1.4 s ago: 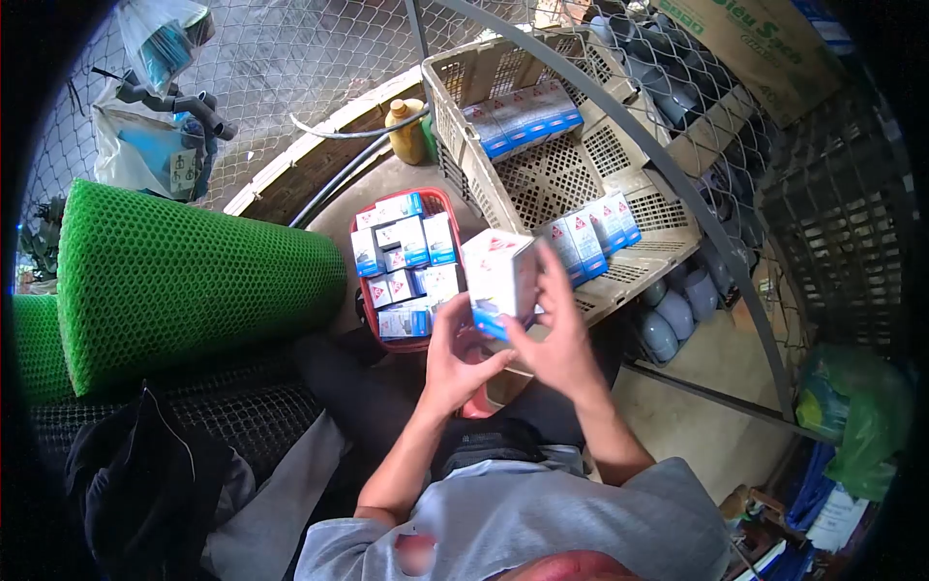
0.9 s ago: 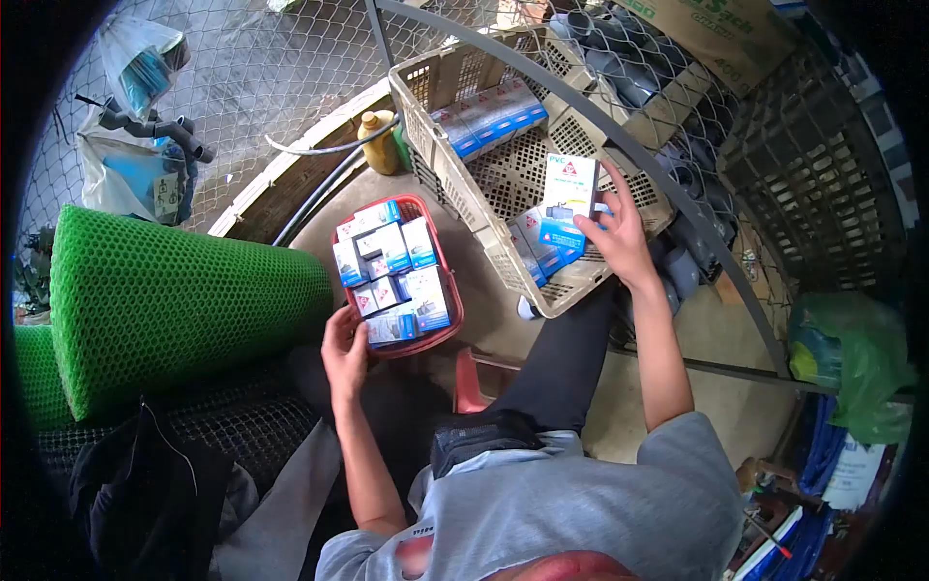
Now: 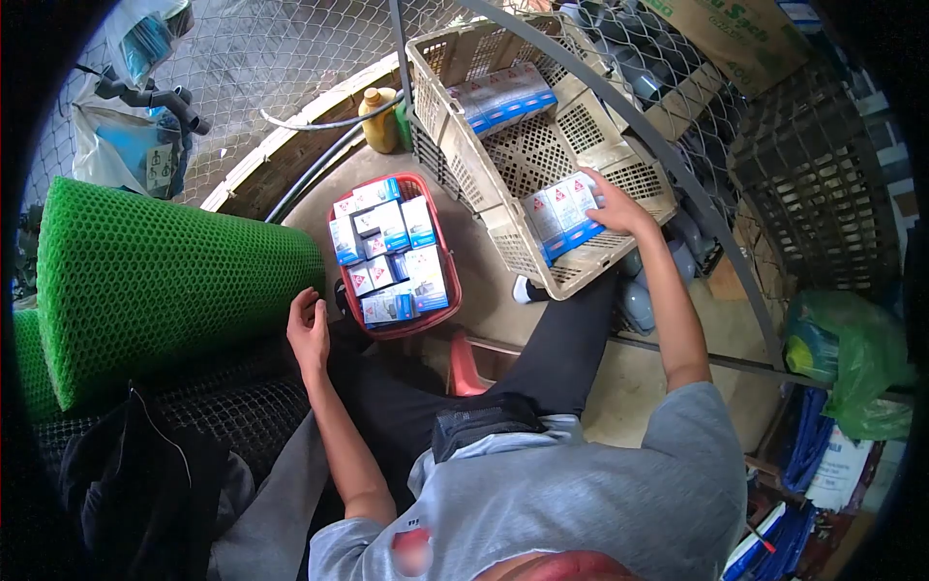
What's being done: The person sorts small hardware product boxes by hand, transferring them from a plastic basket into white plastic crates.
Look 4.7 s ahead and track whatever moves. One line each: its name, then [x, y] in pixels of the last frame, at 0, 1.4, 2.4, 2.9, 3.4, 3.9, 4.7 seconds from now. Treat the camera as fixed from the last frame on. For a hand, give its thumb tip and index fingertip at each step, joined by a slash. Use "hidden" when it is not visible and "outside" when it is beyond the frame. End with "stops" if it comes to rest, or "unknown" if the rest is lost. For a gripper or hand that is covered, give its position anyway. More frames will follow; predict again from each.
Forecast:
white and blue product box: hidden hidden [431, 231] [588, 229] [613, 198] [602, 192] hidden
white and blue product box: [418, 222] [418, 222] [383, 215] [537, 201] [570, 164] [504, 201] [562, 200]
left hand: [319, 301]/[312, 288] [437, 232]/[376, 228] [466, 274]/[359, 232] [559, 270]/[500, 194] [582, 206]/[546, 131] [522, 242]/[454, 167] [575, 259]/[517, 173]
right hand: [590, 214]/[583, 172] [579, 213]/[576, 189] [470, 264]/[506, 184] [567, 225]/[596, 183] [607, 189]/[621, 161] [597, 187]/[596, 162] [558, 226]/[590, 150]

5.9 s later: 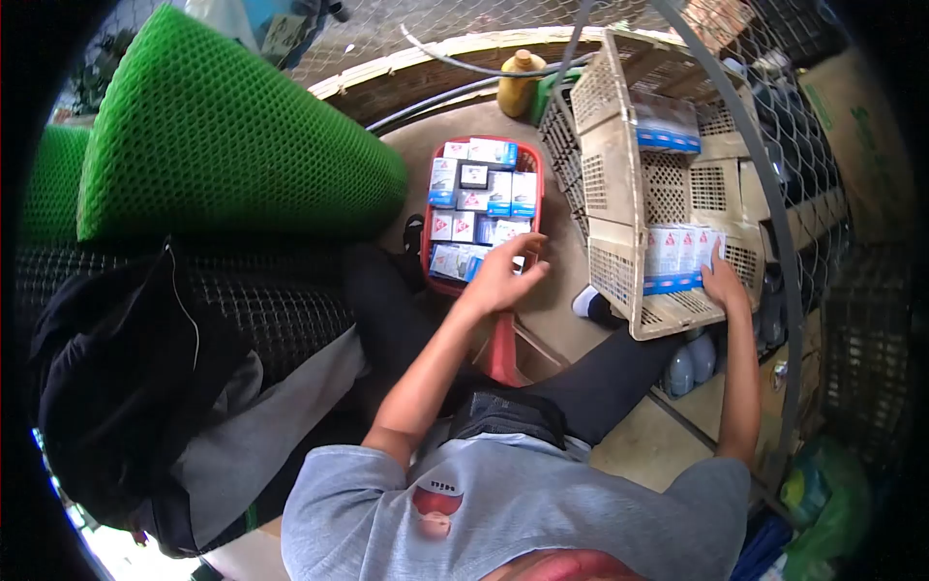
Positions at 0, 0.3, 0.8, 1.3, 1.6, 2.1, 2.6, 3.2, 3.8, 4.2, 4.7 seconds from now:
white and blue product box: [511, 237] [511, 237] [533, 229] [530, 252] [557, 289] [599, 348] [707, 299] [642, 187] [647, 188] hidden hidden
white and blue product box: hidden hidden hidden hidden hidden hidden hidden [465, 263] [465, 263] [460, 260] [473, 246]
left hand: [546, 269]/[542, 239] [495, 247]/[478, 226] [527, 270]/[506, 218] [506, 256]/[472, 225] [514, 283]/[480, 241] [559, 330]/[523, 227] [506, 273]/[476, 210] [519, 317]/[515, 294] [505, 312]/[504, 290] [491, 272]/[469, 249] [475, 268]/[472, 236]
right hand: [704, 267]/[719, 241] [698, 270]/[703, 253] [686, 283]/[683, 282] [656, 308]/[656, 293] [583, 343]/[606, 307] [554, 343]/[580, 277] [671, 316]/[710, 252] [634, 190]/[627, 186] [651, 199]/[644, 177] [634, 198]/[627, 180] [676, 218]/[676, 187]

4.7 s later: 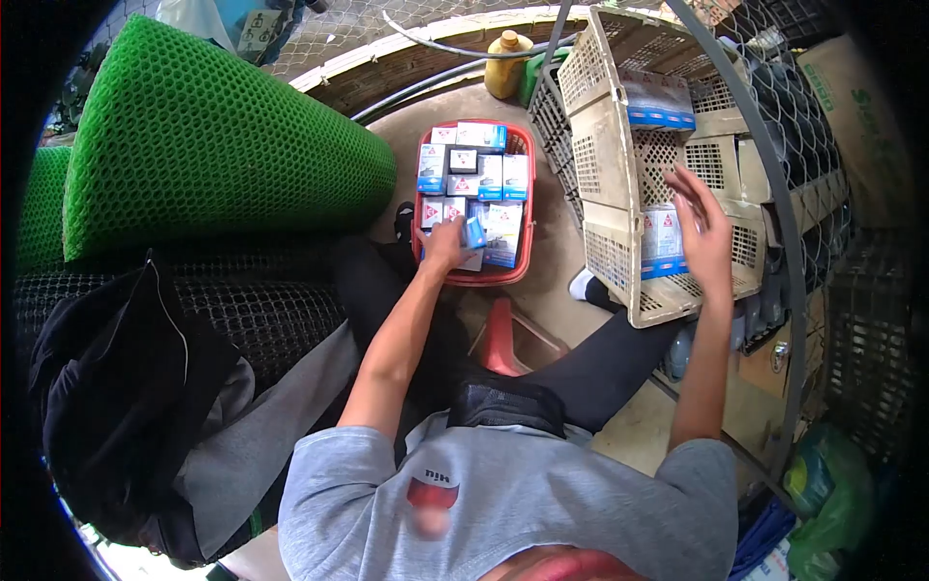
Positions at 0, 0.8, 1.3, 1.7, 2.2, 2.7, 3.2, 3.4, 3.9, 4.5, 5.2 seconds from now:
white and blue product box: [464, 232] [694, 208] [649, 260] stops
white and blue product box: hidden [458, 256] [458, 256] [458, 250] [464, 237] [596, 215] [680, 153] [645, 166] stops
white and blue product box: [502, 234] [502, 234] [502, 234] [502, 234] [502, 234] [502, 234] [502, 234] [502, 234] [502, 234] [502, 234] [495, 215]
left hand: [467, 255]/[463, 223] [463, 244]/[439, 186] [496, 290]/[492, 250] [469, 253]/[452, 224] [468, 256]/[454, 226] [554, 250]/[530, 169] [474, 266]/[470, 251] [488, 292]/[483, 274] [479, 226]/[461, 213] [502, 245]/[476, 205] [508, 230]/[470, 194]
right hand: [674, 201]/[673, 168] [695, 234]/[705, 202] [650, 271]/[662, 230] [649, 260]/[655, 228] [645, 273]/[659, 241] [590, 269]/[653, 199] [691, 166]/[696, 151] [655, 174]/[647, 168] [677, 194]/[676, 167] [659, 269]/[660, 244] [676, 271]/[679, 247]

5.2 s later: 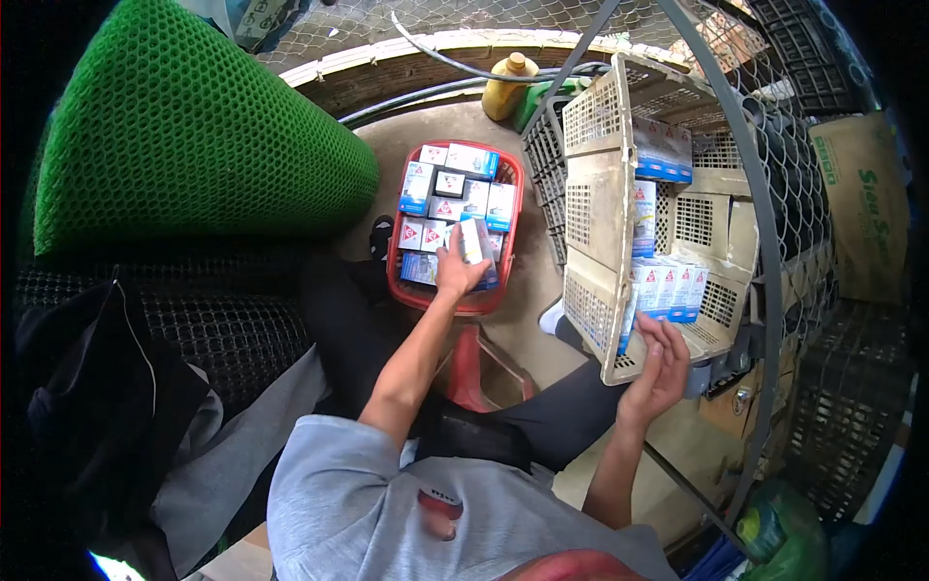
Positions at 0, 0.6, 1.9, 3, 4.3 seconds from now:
white and blue product box: [476, 247] [528, 269] [678, 217] [665, 220] [665, 220]
white and blue product box: [417, 187] [417, 187] [417, 187] [417, 182] [528, 378]
left hand: [488, 265]/[454, 222] [527, 278]/[506, 222] [476, 302]/[477, 287] [427, 211]/[407, 181] [499, 433]/[518, 334]
right hand: [659, 344]/[665, 320] [522, 297]/[564, 254] [684, 220]/[687, 213] [664, 276]/[673, 247] [506, 428]/[590, 361]

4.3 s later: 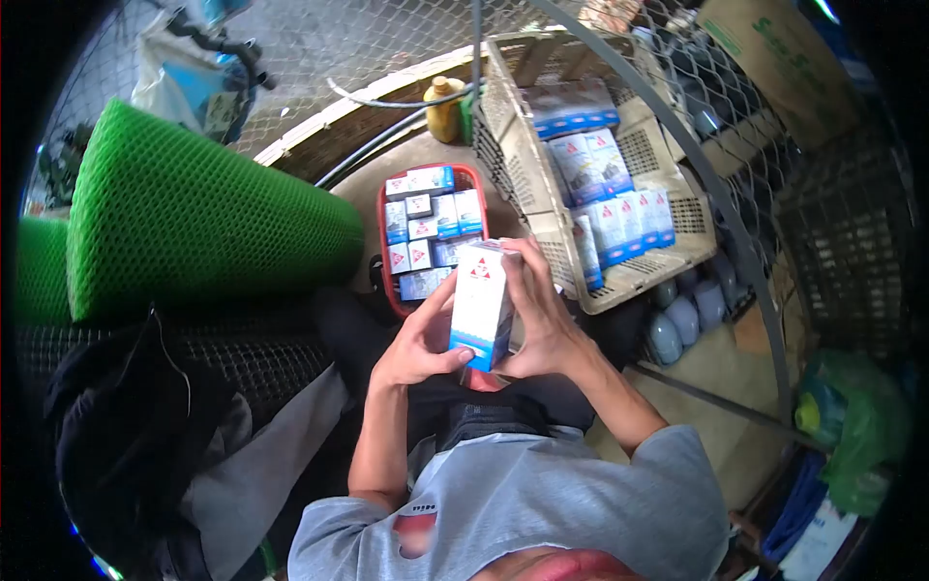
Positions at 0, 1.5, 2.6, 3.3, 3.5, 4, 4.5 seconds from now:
white and blue product box: [480, 304] [602, 238] stops
white and blue product box: [473, 275] [473, 275] hidden [448, 257] [432, 250] [435, 296] [497, 264]
left hand: [471, 361]/[462, 270] [435, 272]/[430, 265] [475, 284]/[473, 261] [456, 277]/[437, 248] [431, 286]/[414, 249] [411, 321]/[408, 288] [462, 276]/[452, 241]
right hand: [483, 360]/[502, 253] [612, 240]/[609, 219] [613, 240]/[611, 217] [626, 215]/[637, 185] [523, 263]/[536, 218] [446, 340]/[447, 267] [500, 299]/[515, 229]

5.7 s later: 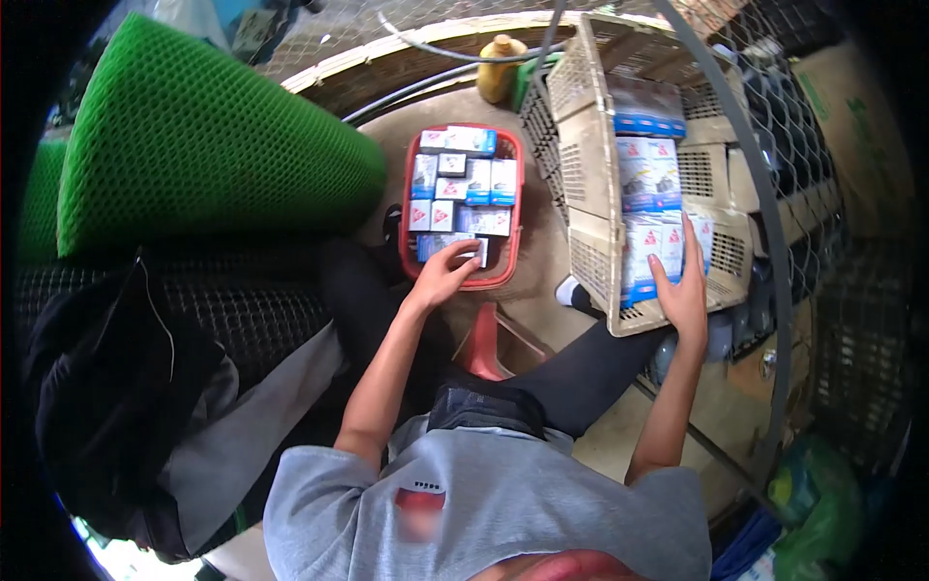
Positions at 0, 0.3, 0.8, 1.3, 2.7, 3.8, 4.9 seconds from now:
white and blue product box: [672, 251] [639, 229] [639, 229] [639, 229] [639, 229] hidden hidden
white and blue product box: [451, 164] [451, 164] [451, 164] [453, 160] [703, 238] [680, 236] [681, 237]
left hand: [478, 261]/[477, 244] [465, 244]/[453, 232] [446, 179]/[452, 151] [446, 171]/[446, 149] [469, 235]/[465, 227] [453, 227]/[423, 199] [442, 231]/[449, 198]
right hand: [655, 262]/[683, 216] [641, 256]/[649, 223] [639, 259]/[646, 209] [647, 257]/[665, 214] [703, 252]/[723, 217] [685, 255]/[694, 204] [686, 256]/[695, 208]

